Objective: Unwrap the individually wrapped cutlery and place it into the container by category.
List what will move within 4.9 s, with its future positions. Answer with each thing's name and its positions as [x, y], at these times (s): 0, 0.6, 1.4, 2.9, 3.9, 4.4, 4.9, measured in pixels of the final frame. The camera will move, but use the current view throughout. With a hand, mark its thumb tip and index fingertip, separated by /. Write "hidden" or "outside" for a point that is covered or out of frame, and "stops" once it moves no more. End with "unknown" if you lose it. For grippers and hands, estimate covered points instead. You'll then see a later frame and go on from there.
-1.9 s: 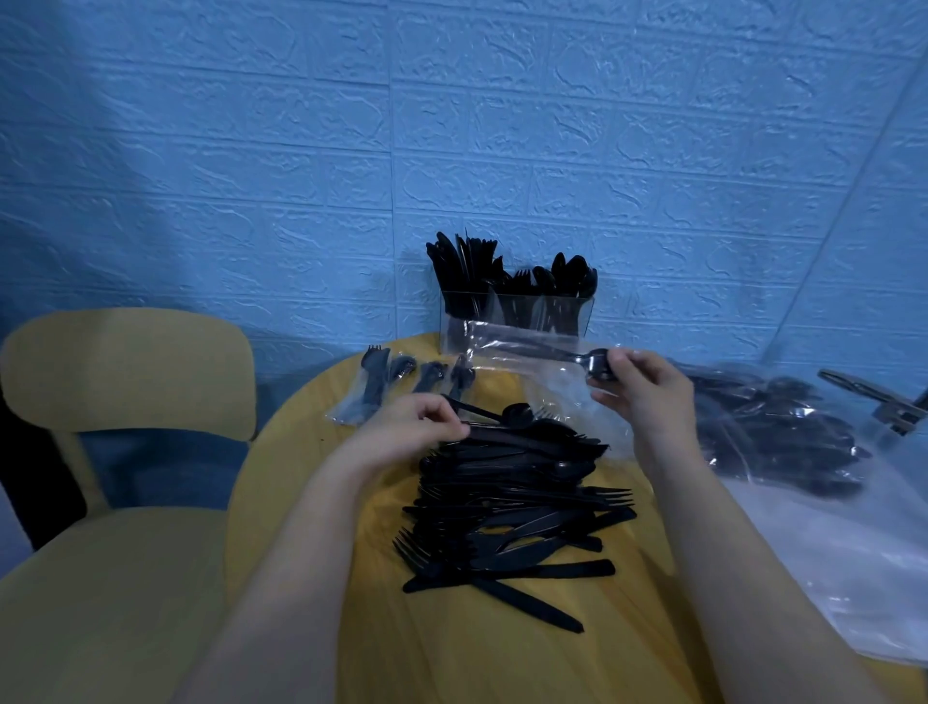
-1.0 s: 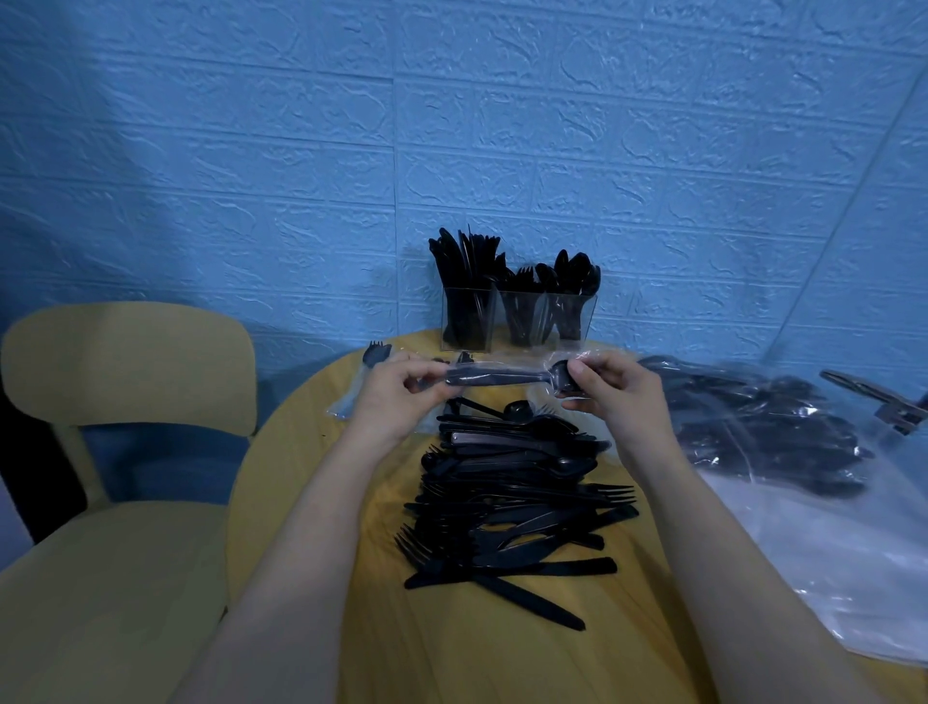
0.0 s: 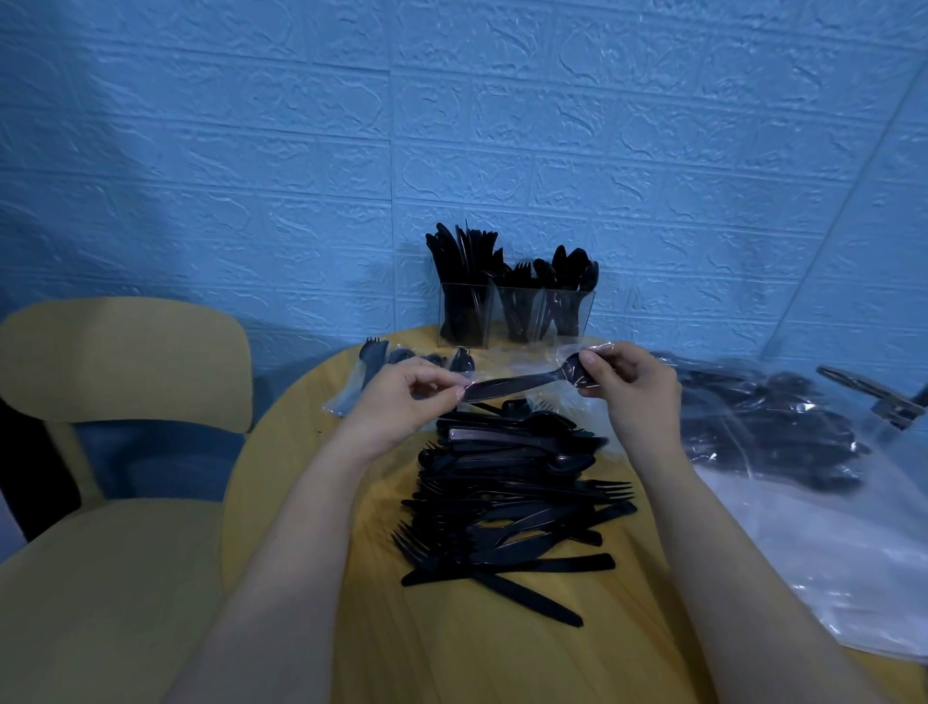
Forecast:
black plastic cutlery set: [522, 382] [489, 366] [505, 414] hidden hidden hidden hidden
black plastic cutlery set: [370, 361] [370, 361] [370, 361] [518, 366] [524, 376] [534, 364] [543, 355]
clear plastic wrapper: [529, 376] [593, 354] [571, 365] hidden hidden hidden hidden
clear plastic wrapper: hidden hidden hidden [510, 355] [511, 370] [523, 357] [534, 349]
left hand: [465, 388]/[475, 380] [434, 379]/[439, 382] [425, 387]/[428, 381] [455, 354]/[454, 339] [456, 358]/[465, 359] [460, 344]/[445, 357] [460, 362]/[465, 360]
right hand: [585, 354]/[586, 354] [662, 350]/[661, 350] [567, 383]/[577, 373] [568, 343]/[570, 340] [572, 353]/[570, 358] [588, 346]/[583, 349] [609, 335]/[602, 341]

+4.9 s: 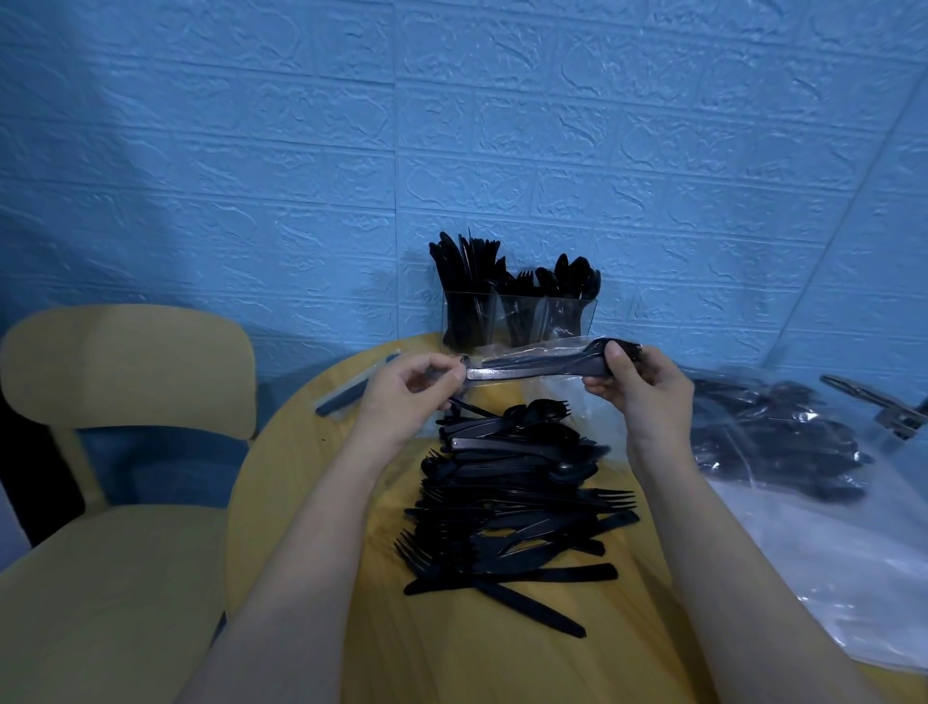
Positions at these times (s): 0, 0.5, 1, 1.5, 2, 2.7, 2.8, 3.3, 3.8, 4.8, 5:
black plastic cutlery set: [545, 364] [537, 367] [527, 382] [487, 381] [491, 387] [493, 420] [493, 420] hidden hidden hidden hidden
black plastic cutlery set: [351, 392] [351, 392] [351, 392] [351, 392] [351, 392] [368, 381] [369, 381] [379, 359] [520, 354] [528, 372] [527, 375]
clear plastic wrapper: [536, 359] [533, 362] [532, 377] [551, 364] [599, 342] [568, 374] [569, 375] hidden hidden hidden hidden
clear plastic wrapper: hidden hidden hidden hidden hidden hidden hidden [383, 354] [523, 351] [522, 371] [522, 372]
left hand: [463, 371]/[468, 369] [462, 371]/[469, 361] [470, 396]/[477, 382] [441, 390]/[446, 383] [452, 390]/[458, 386] [354, 395]/[344, 376] [353, 398]/[342, 381] [343, 368]/[344, 358] [458, 367]/[470, 346] [457, 362]/[459, 357] [459, 361]/[459, 359]
right hand: [611, 345]/[604, 350] [595, 351]/[585, 353] [579, 364]/[570, 362] [607, 353]/[596, 354] [624, 352]/[623, 333] [565, 386]/[562, 366] [559, 390]/[556, 369] [565, 396]/[569, 383] [606, 354]/[579, 363] [594, 351]/[580, 355] [591, 351]/[580, 357]

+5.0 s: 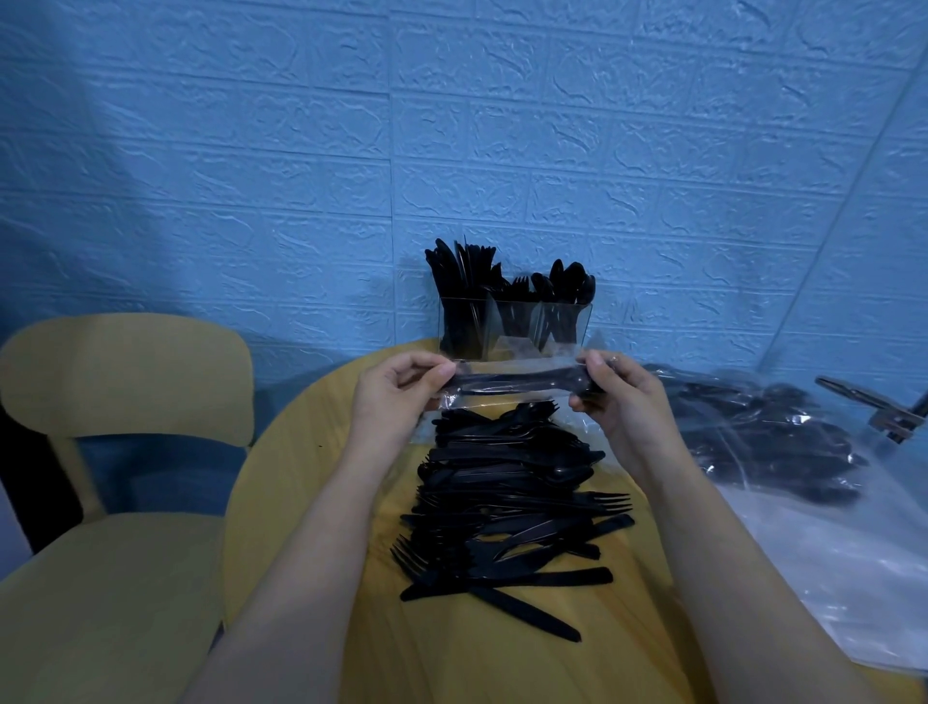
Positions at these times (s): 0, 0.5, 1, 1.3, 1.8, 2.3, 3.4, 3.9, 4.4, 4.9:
black plastic cutlery set: [516, 382] [517, 387] [516, 353] [520, 362] [534, 365] [533, 364] [519, 385] [511, 386] [502, 380] [509, 378]
clear plastic wrapper: [516, 377] [514, 381] [513, 349] [518, 356] [526, 359] [528, 360] [517, 378] [514, 377] stops
left hand: [454, 367]/[454, 365] [449, 357]/[450, 371] [457, 361]/[442, 341] [443, 359]/[450, 361] [443, 366]/[452, 360] [446, 367]/[462, 354] [456, 375]/[462, 369] [461, 394]/[470, 380] [444, 387]/[452, 376] [449, 386]/[456, 374]
right hand: [585, 356]/[574, 362] [580, 357]/[566, 360] [566, 372]/[565, 352] [573, 362]/[566, 354] [591, 357]/[584, 366] [589, 355]/[578, 358] [569, 373]/[562, 371] [564, 372]/[556, 370] [604, 354]/[580, 355] [585, 367]/[578, 363]

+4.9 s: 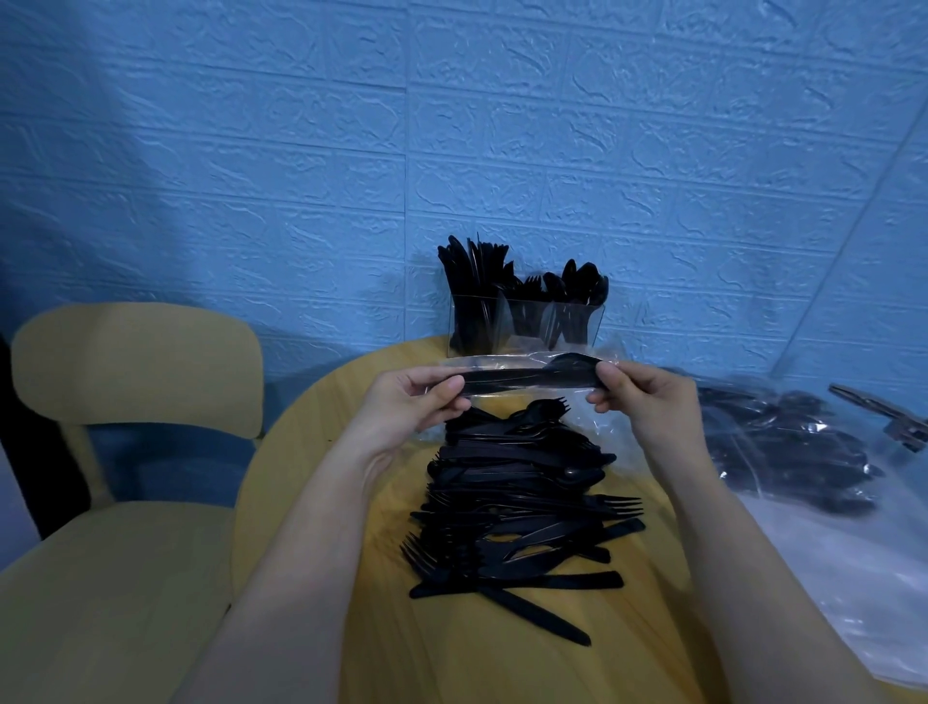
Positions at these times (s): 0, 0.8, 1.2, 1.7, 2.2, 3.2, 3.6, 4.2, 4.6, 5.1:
black plastic cutlery set: [522, 377] [516, 382] [497, 377] [498, 387] [503, 424] hidden hidden hidden hidden hidden
black plastic cutlery set: hidden hidden hidden [426, 416] [426, 416] [449, 327] [536, 378] [511, 343] [509, 419] [499, 454]
clear plastic wrapper: [528, 370] [530, 376] [547, 367] [641, 330] [585, 376] hidden hidden hidden hidden hidden
clear plastic wrapper: hidden hidden hidden hidden hidden [457, 330] [530, 383] [502, 352] [509, 420] [498, 454]
left hand: [461, 384]/[469, 372] [459, 388]/[471, 377] [443, 381]/[451, 370] [446, 380]/[454, 371] [479, 417]/[481, 416] [406, 362]/[400, 357] [471, 379]/[472, 376] [495, 342]/[480, 317] [504, 364]/[514, 355] [515, 394]/[529, 380]
right hand: [599, 368]/[592, 365] [597, 372]/[600, 371] [621, 365]/[622, 362] [687, 352]/[703, 330] [602, 406]/[587, 396] [558, 384]/[552, 366] [587, 365]/[589, 349] [569, 348]/[579, 362] [513, 369]/[509, 330] [527, 369]/[523, 353]

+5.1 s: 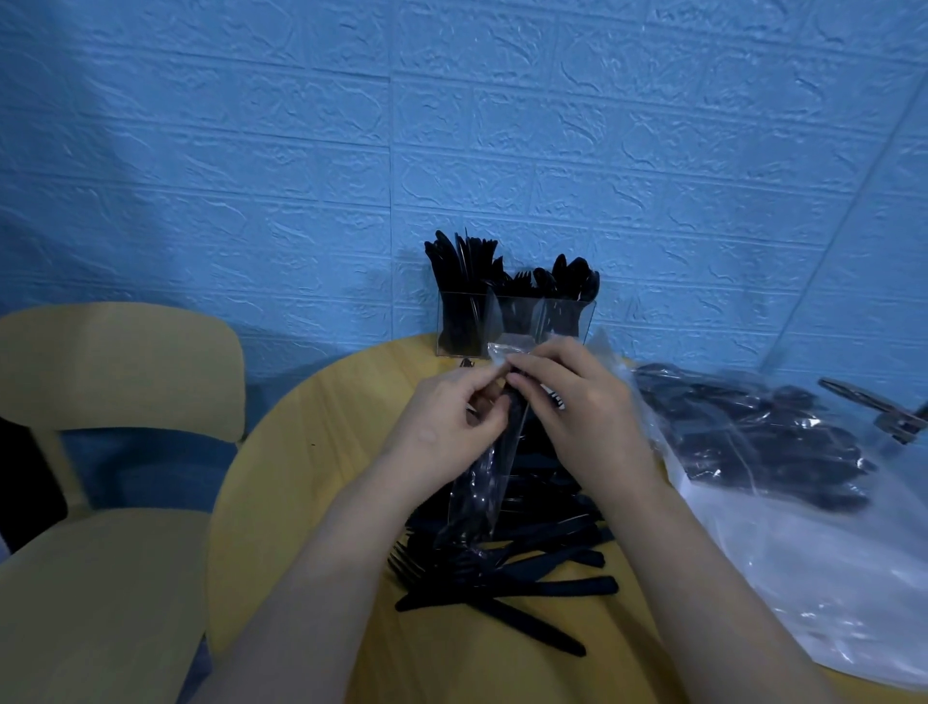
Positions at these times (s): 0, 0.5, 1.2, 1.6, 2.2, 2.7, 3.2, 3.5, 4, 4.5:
black plastic cutlery set: [487, 457] [494, 381] [485, 427] [463, 436] [450, 440] [448, 432] [499, 359] [494, 366] [505, 367] [492, 435]
clear plastic wrapper: [487, 457] [514, 343] [489, 430] [468, 436] [465, 432] [451, 439] [499, 357] [485, 368] [453, 355] [381, 308]
left hand: [504, 394]/[519, 379] [502, 372]/[509, 357] [497, 364]/[512, 354] [502, 373]/[496, 365] [498, 388]/[490, 376] [496, 389]/[502, 369] [414, 357]/[428, 354] [408, 356]/[406, 358] [369, 337]/[371, 338] [341, 352]/[329, 337]
right hand: [516, 368]/[512, 351] [509, 356]/[530, 324] [512, 370]/[517, 321] [522, 373]/[514, 352] [552, 349]/[545, 350] [504, 374]/[506, 358] [574, 344]/[577, 343] [563, 353]/[558, 371] [570, 369]/[558, 368] [540, 438]/[535, 431]

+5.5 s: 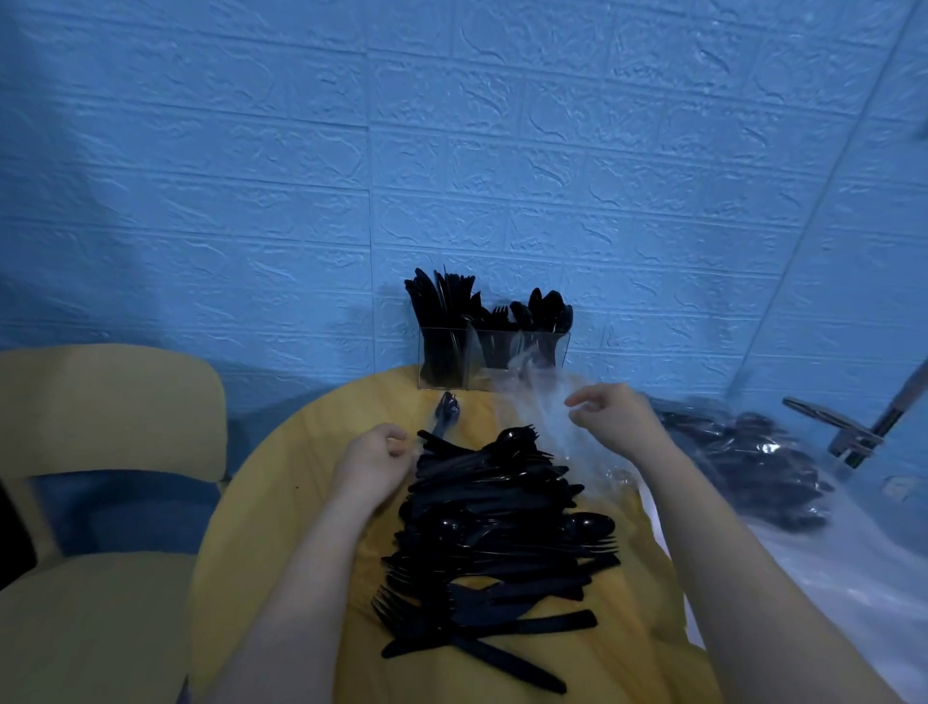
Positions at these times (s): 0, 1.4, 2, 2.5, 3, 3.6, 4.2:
wrapped black cutlery set: [442, 418] [467, 397] [451, 430] [430, 444] [431, 441] [458, 417] [471, 409]
left hand: [416, 446]/[407, 436] [474, 409]/[467, 384] [463, 408]/[454, 371] [453, 412]/[458, 424] [450, 410]/[451, 413] [392, 392]/[390, 380] [399, 417]/[396, 409]
right hand: [573, 411]/[562, 403] [478, 428]/[467, 434] [494, 428]/[484, 418] [527, 392]/[519, 393] [495, 412]/[501, 404] [532, 413]/[527, 406] [539, 405]/[532, 407]

